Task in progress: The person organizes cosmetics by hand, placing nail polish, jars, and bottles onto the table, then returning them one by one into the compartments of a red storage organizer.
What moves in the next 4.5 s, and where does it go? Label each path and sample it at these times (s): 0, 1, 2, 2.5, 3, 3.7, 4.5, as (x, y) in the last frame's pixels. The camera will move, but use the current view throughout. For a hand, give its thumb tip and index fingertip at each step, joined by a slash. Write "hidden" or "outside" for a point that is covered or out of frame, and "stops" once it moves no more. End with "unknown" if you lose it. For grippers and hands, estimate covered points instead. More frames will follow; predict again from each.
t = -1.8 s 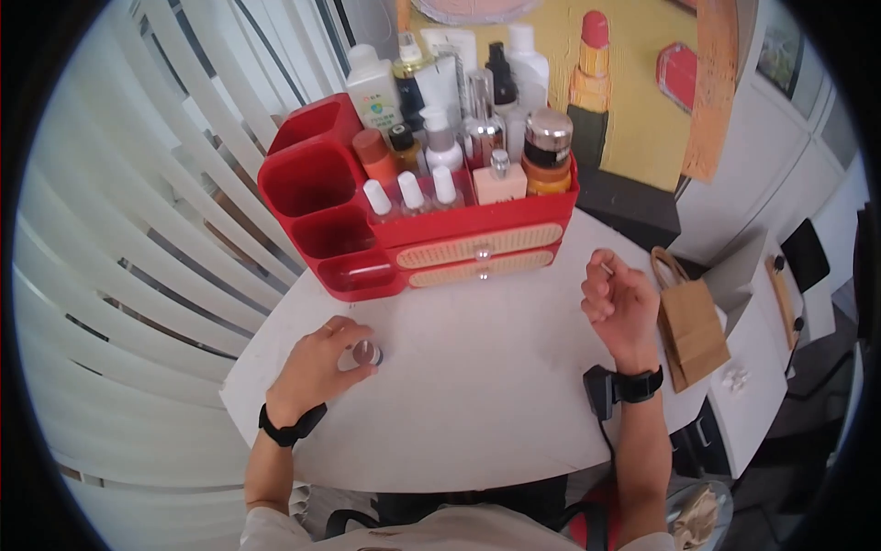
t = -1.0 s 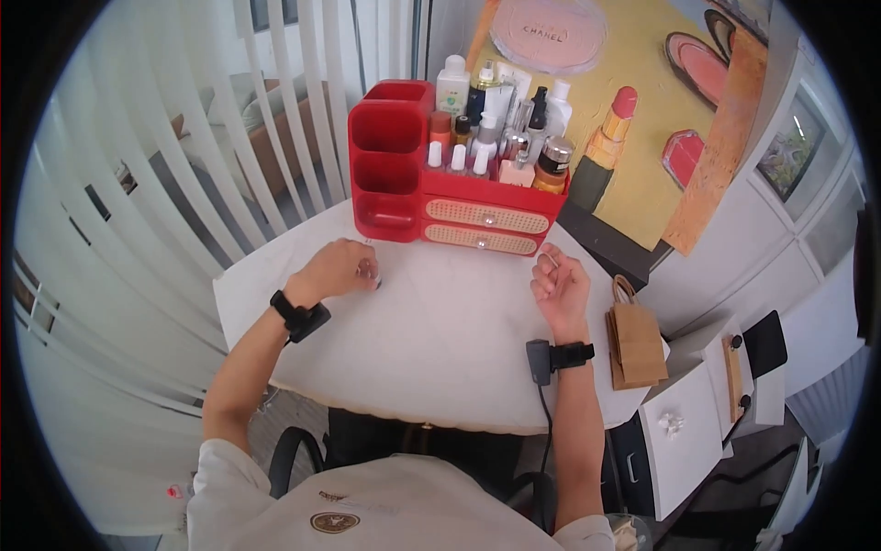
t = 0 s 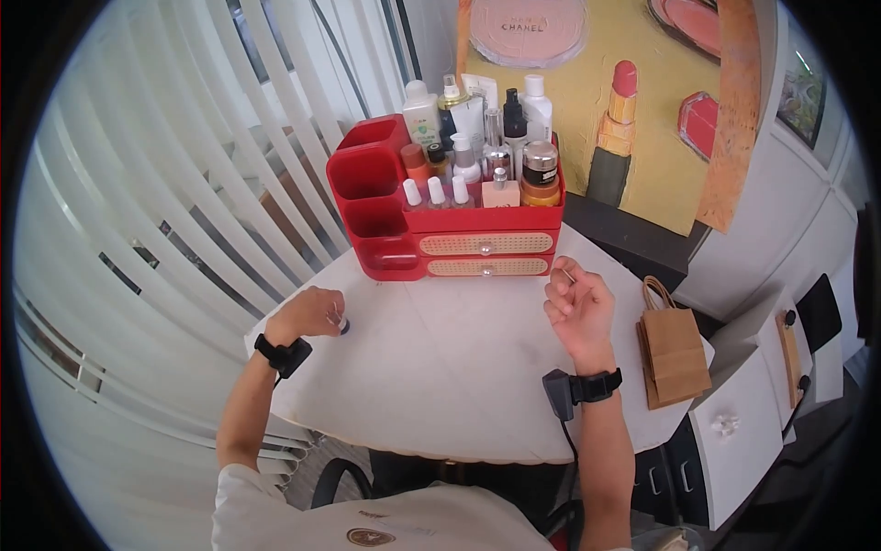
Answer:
coral bottle with brown cap: (414, 164) (392, 140) (351, 295) stops
amber bottle with black cap: (438, 160) (438, 160) (438, 160) (436, 148) (365, 202) (376, 294) (377, 296)
left hand: (336, 332)/(334, 316) (386, 124)/(387, 106) (347, 265)/(351, 236) (442, 163)/(431, 147) (348, 193)/(353, 179) (362, 291)/(375, 274) (456, 137)/(449, 117)
right hand: (580, 268)/(559, 263) (580, 267)/(560, 264) (546, 276)/(537, 279) (556, 273)/(545, 273) stops

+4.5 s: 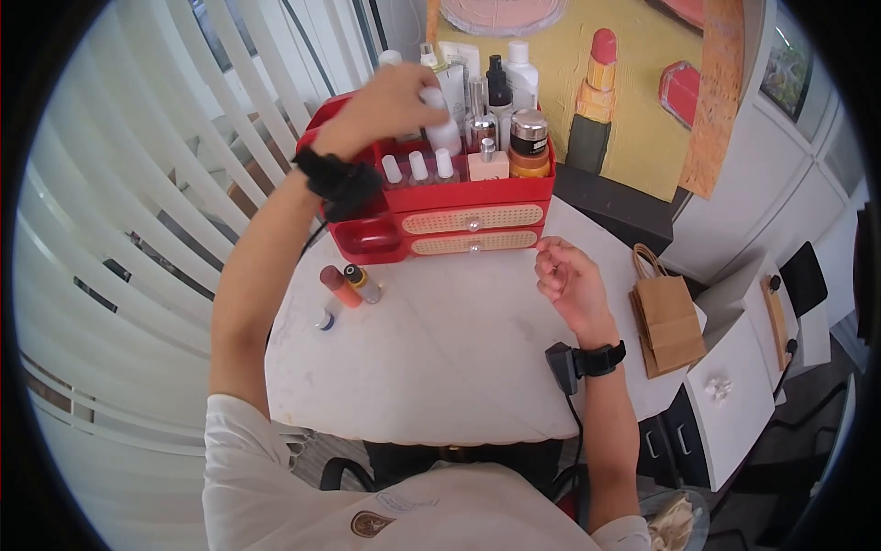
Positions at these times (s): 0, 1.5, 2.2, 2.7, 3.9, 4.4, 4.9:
white pump bottle: (440, 124) (350, 300) (355, 311) (354, 315) (345, 313) stops
tall silver bottle: (480, 120) (480, 120) (480, 120) (480, 120) (480, 120) (483, 120) (360, 88)
left hand: (438, 108)/(428, 87) (340, 313)/(367, 275) (344, 319)/(372, 283) (342, 325)/(371, 292) (373, 287)/(364, 268) (497, 100)/(470, 84) (316, 32)/(315, 41)

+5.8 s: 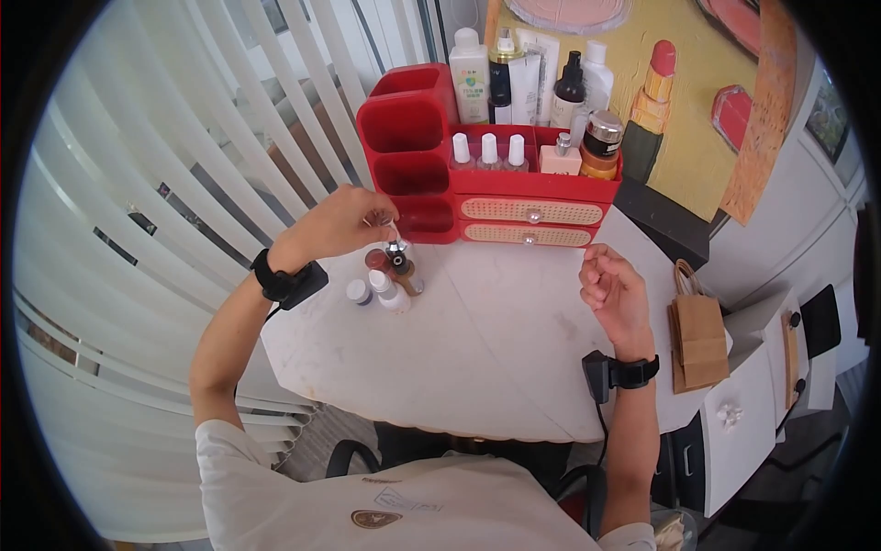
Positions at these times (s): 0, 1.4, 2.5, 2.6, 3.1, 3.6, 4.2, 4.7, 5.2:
small blue jar with silver lid: (359, 292) (359, 292) (359, 292) (359, 292) (351, 293) (381, 360) (479, 306) hidden hidden
dark jar with silver lid: (603, 134) (543, 87) (359, 277) (360, 274) (352, 273) (362, 344) (464, 278) (462, 285) (462, 285)
amber jar with wooden lid: (599, 164) (599, 164) (599, 164) (599, 164) (599, 164) (599, 164) (599, 164) (597, 156) (627, 127)
left hand: (393, 232)/(393, 218) (551, 113)/(535, 55) (361, 295)/(370, 268) (359, 305)/(370, 275) (349, 314)/(360, 288) (380, 376)/(388, 351) (473, 324)/(482, 301) (513, 389)/(527, 360) (478, 311)/(491, 286)
right hand: (604, 253)/(589, 256) (606, 256)/(590, 256) (600, 256)/(586, 258) (600, 256)/(586, 258) (603, 257)/(587, 259) (606, 259)/(590, 261) (596, 264)/(582, 264) (609, 169)/(619, 154) (617, 128)/(639, 108)

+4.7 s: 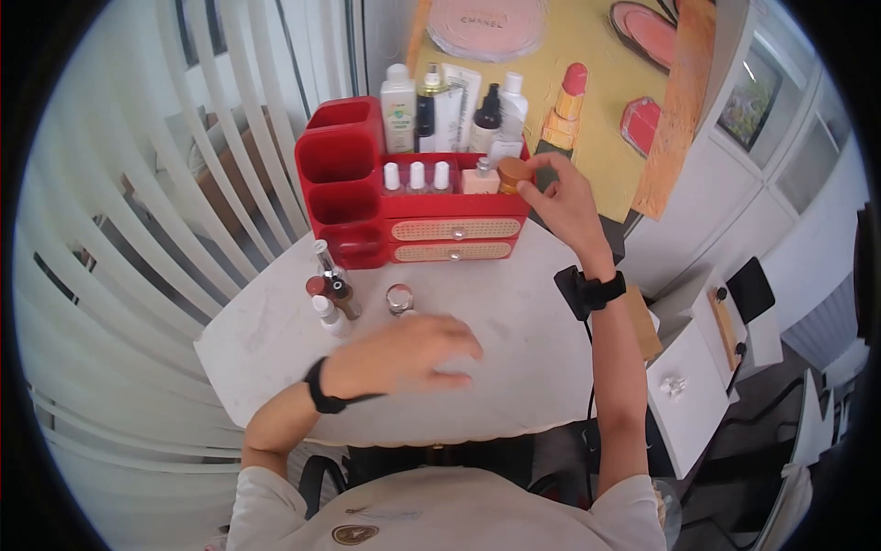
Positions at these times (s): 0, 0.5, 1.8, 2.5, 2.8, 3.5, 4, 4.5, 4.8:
dark jar with silver lid: (399, 299) (399, 299) (399, 299) (392, 314) (388, 311) stops
amber jar with wooden lid: (513, 175) (541, 148) (412, 281) (398, 281) (401, 283) (394, 281) stops
left hand: (465, 385)/(472, 358) (417, 324)/(427, 300) (446, 411)/(441, 392) (431, 395)/(430, 383) (398, 353)/(402, 347) (403, 355)/(403, 354) (477, 439)/(452, 425) (443, 403)/(412, 391) (430, 387)/(399, 379)
right hand: (526, 185)/(534, 171) (532, 149)/(552, 131) (411, 298)/(401, 259) (421, 327)/(374, 296) (421, 322)/(384, 272) (416, 320)/(383, 264) (434, 328)/(437, 312) (500, 198)/(508, 188) (512, 144)/(518, 124)

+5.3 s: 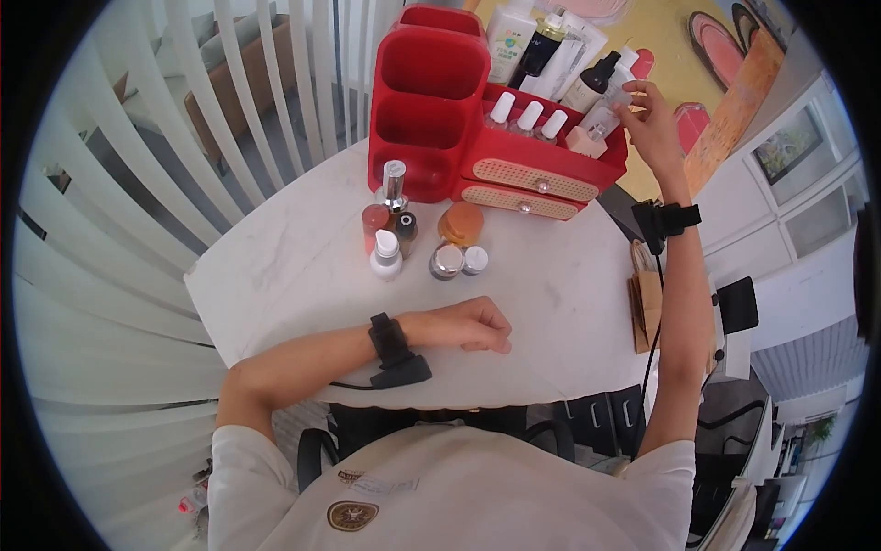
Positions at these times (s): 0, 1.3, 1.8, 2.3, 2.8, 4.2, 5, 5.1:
clear bottle with translucent cap: (604, 116) (538, 223) stops
pink square perfume bottle: (586, 142) (586, 142) (586, 142) (586, 141) (642, 191) (531, 247) stops
left hand: (507, 350)/(469, 341) (458, 140)/(444, 132) (439, 148)/(422, 135) (459, 153)/(446, 137) (451, 150)/(436, 133) (451, 163)/(430, 148) (440, 165)/(414, 148) (438, 164)/(410, 147)
right hand: (614, 104)/(624, 90) (546, 228)/(551, 205) (569, 221)/(574, 194) (597, 137)/(604, 128) (654, 182)/(662, 175) (526, 271)/(522, 224) (532, 111)/(546, 106) (527, 111)/(541, 113)

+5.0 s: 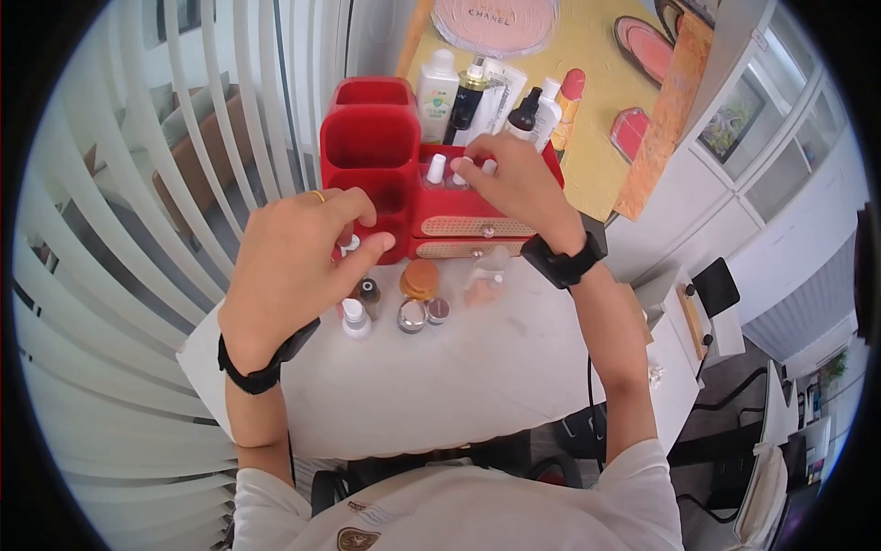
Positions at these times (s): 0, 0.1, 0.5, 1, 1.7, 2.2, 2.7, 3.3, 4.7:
nail polish with white cap: (487, 169) (483, 169) (481, 170) (571, 194) (542, 275) stops
nail polish with white cap: (461, 175) (461, 172) (460, 173) (551, 190) (524, 275) stops
pink nail polish with white cap: (435, 172) (435, 172) (435, 172) (435, 172) (435, 172) (435, 172) (435, 172) (437, 169) (531, 287)
left hand: (380, 240)/(356, 230) (378, 241)/(353, 230) (374, 246)/(349, 235) (374, 245)/(354, 230) (388, 252)/(370, 234) (392, 251)/(371, 237) (384, 249)/(361, 235) (379, 254)/(350, 242) (371, 276)/(341, 261)
right hand: (460, 168)/(475, 159) (456, 169)/(472, 166) (454, 172)/(471, 173) (564, 173)/(577, 179) (524, 274)/(536, 264) (547, 275)/(540, 260) (561, 264)/(556, 233) (437, 166)/(439, 161) (540, 297)/(560, 271)

